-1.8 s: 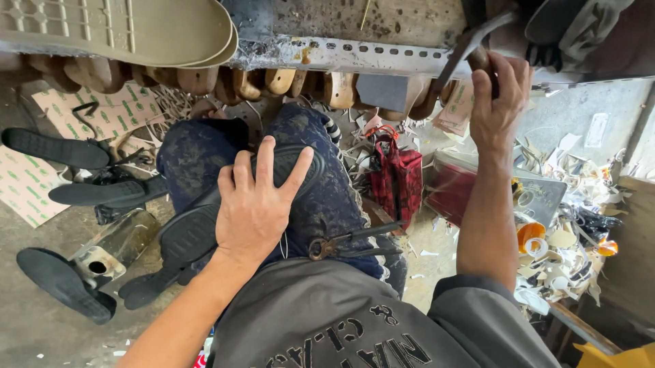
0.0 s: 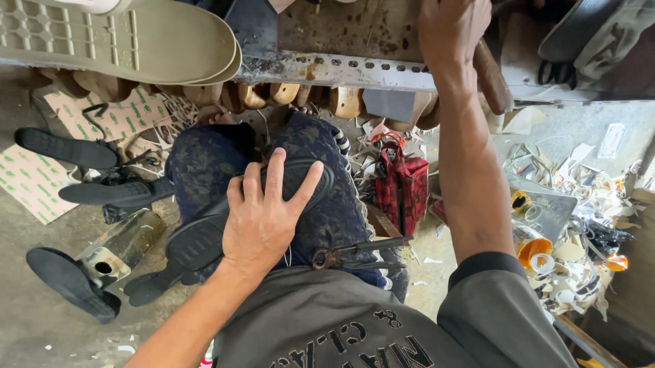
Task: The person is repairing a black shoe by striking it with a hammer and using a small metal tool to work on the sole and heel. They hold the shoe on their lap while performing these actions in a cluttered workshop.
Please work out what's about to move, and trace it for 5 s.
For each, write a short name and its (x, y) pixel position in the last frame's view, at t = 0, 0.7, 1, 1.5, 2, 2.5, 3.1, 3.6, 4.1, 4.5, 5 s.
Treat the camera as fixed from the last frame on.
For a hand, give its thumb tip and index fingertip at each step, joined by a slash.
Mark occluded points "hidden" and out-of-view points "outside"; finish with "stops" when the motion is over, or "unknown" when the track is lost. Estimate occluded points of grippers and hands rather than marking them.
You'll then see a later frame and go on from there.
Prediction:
black shoe on a wooden last: (249, 213) (250, 212) (253, 212) (255, 209) (261, 213) (267, 209) (266, 209) (269, 204) (268, 203) stops
hammer with wooden handle: (487, 70) (487, 70) (487, 70) (484, 57) (373, 114) (355, 77) stops
left hand: (273, 182)/(318, 162) (272, 181)/(319, 162) (274, 182)/(321, 162) (276, 186)/(321, 162) (284, 192)/(325, 165) (282, 192)/(331, 165) (284, 193)/(331, 164) (288, 186)/(334, 161) (288, 186)/(333, 160) (284, 181)/(334, 158) (284, 178)/(332, 156)

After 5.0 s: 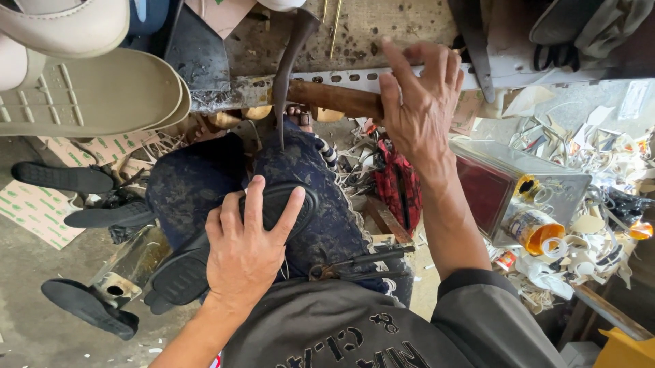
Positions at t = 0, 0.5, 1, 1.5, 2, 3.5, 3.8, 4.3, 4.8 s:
hammer with wooden handle: (317, 94) (317, 94) (317, 94) (317, 94) (317, 94) (329, 108) (352, 130) (337, 228) (344, 251)
left hand: (254, 213)/(299, 188) (254, 211)/(299, 187) (258, 208)/(294, 188) (255, 222)/(265, 192) (262, 218)/(254, 194) (249, 223)/(240, 199) stops
right hand: (387, 71)/(388, 40) (380, 49)/(382, 33) (365, 10)/(374, 6) (382, 27)/(379, 49) (279, 219)/(284, 226) (308, 114)/(317, 68) (338, 146)/(338, 119) (326, 259)/(343, 231) (333, 262)/(343, 236)

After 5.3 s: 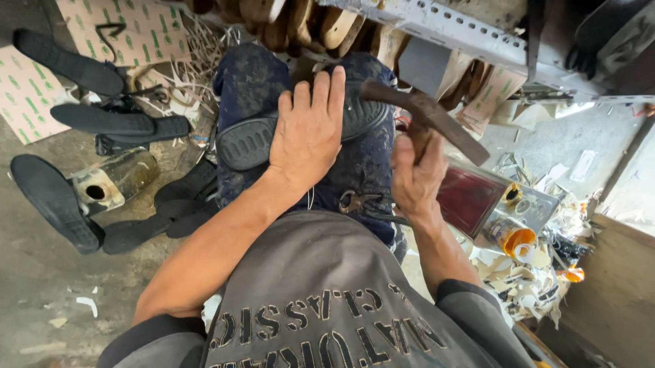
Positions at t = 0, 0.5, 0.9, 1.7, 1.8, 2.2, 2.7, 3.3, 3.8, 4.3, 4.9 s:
black shoe on a wooden last: (304, 126) (266, 107) (340, 112) (289, 114) (288, 120) (276, 138) (261, 182) (326, 155) (323, 168) (317, 183) (321, 190)
hammer with wooden handle: (423, 123) outside (464, 22) stops
left hand: (328, 119)/(339, 68) (228, 81)/(265, 58) (280, 112)/(343, 109) (294, 133)/(274, 89) (294, 135)/(274, 93) (286, 168)/(260, 112) (241, 221)/(214, 173) (303, 165)/(293, 104) (351, 222)/(337, 169) (342, 239)/(322, 190) (347, 230)/(335, 203)
right hand: (403, 135)/(413, 128) (463, 19)/outside (316, 153)/(387, 74) (317, 115)/(300, 75) (314, 117)/(296, 81) (313, 156)/(303, 72) (291, 192)/(271, 152) (348, 204)/(351, 161) (344, 216)/(358, 170) (335, 236)/(344, 196) (410, 121)/(418, 93)

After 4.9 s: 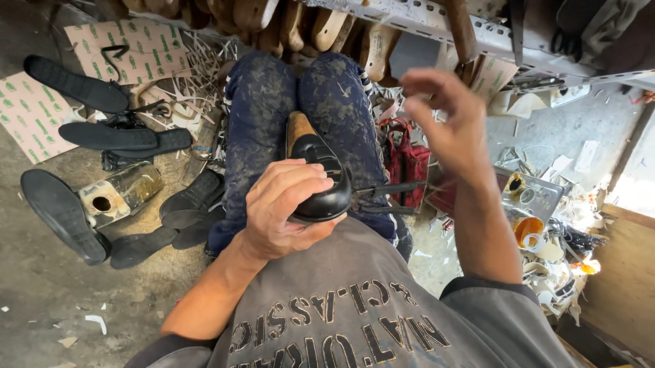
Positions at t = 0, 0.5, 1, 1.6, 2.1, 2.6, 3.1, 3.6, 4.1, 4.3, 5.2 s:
black shoe on a wooden last: (316, 172) (318, 168) (311, 161) (323, 168) (321, 165) (320, 166) (316, 166) (306, 165) (298, 164) (287, 162) (269, 140)
thin yellowish stick tool: hidden hidden hidden (406, 245) (394, 230) (388, 225) (382, 222) (367, 215) (359, 199) (370, 171) (311, 129)
left hand: (344, 211)/(330, 183) (352, 209)/(339, 179) (349, 196)/(334, 169) (358, 205)/(344, 170) (356, 208)/(340, 171) (348, 205)/(329, 171) (340, 206)/(318, 172) (322, 204)/(297, 171) (305, 205)/(279, 170) (284, 206)/(256, 165) (224, 180)/(245, 175)

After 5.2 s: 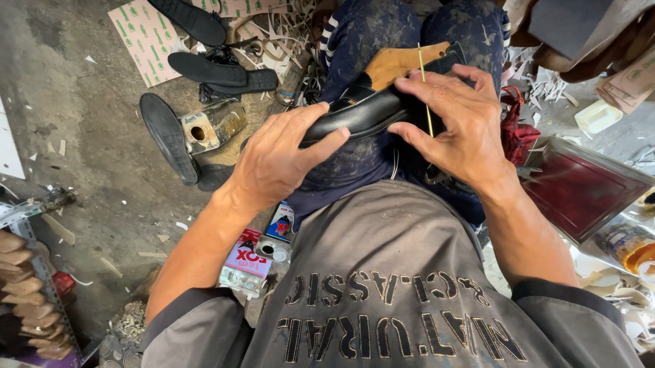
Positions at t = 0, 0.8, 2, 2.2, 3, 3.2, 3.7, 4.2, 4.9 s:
black shoe on a wooden last: (374, 97) (377, 100) (381, 96) (391, 99) (394, 100) (394, 100) (402, 96) stops
thin yellowish stick tool: (425, 90) (379, 155) (468, 96) (441, 132) (465, 136) (486, 131) (504, 124) (520, 106) (519, 95)
left hand: (318, 135)/(341, 132) (339, 143)/(361, 138) (307, 133)/(376, 135) (304, 135)/(376, 136) (312, 138)/(379, 142) (314, 138)/(377, 142) (325, 133)/(380, 138) (323, 132)/(378, 136) (316, 126)/(373, 135)
right hand: (387, 125)/(400, 83) (379, 154)/(360, 145) (443, 129)/(448, 84) (442, 136)/(421, 124) (468, 134)/(448, 128) (489, 129)/(467, 124) (515, 117)/(485, 118) (542, 96)/(500, 102) (506, 103)/(506, 73)

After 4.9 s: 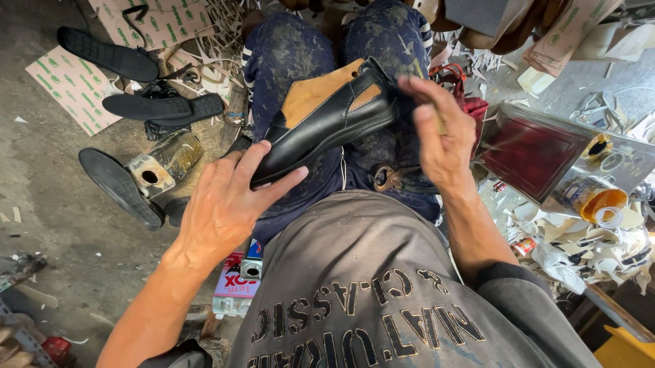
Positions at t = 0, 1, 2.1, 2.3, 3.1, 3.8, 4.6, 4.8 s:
black shoe on a wooden last: (322, 121) (300, 202) (275, 223) (263, 223) (254, 221) (269, 176) (328, 143) (337, 141)
thin yellowish stick tool: (430, 102) (372, 178) (380, 273) (370, 239) (354, 204) (351, 105) (451, 125) (451, 174)
left hand: (246, 169)/(301, 168) (349, 246)/(254, 174) (310, 255)/(225, 222) (301, 267)/(211, 229) (277, 283)/(181, 255) (241, 230)/(189, 193) (402, 146)/(357, 90) (409, 149)/(359, 91)
right hand: (419, 113)/(415, 82) (359, 223)/(364, 163) (397, 287)/(362, 263) (379, 246)/(350, 235) (365, 201)/(340, 200) (351, 154)/(338, 121) (429, 167)/(439, 120) (440, 186)/(427, 161)

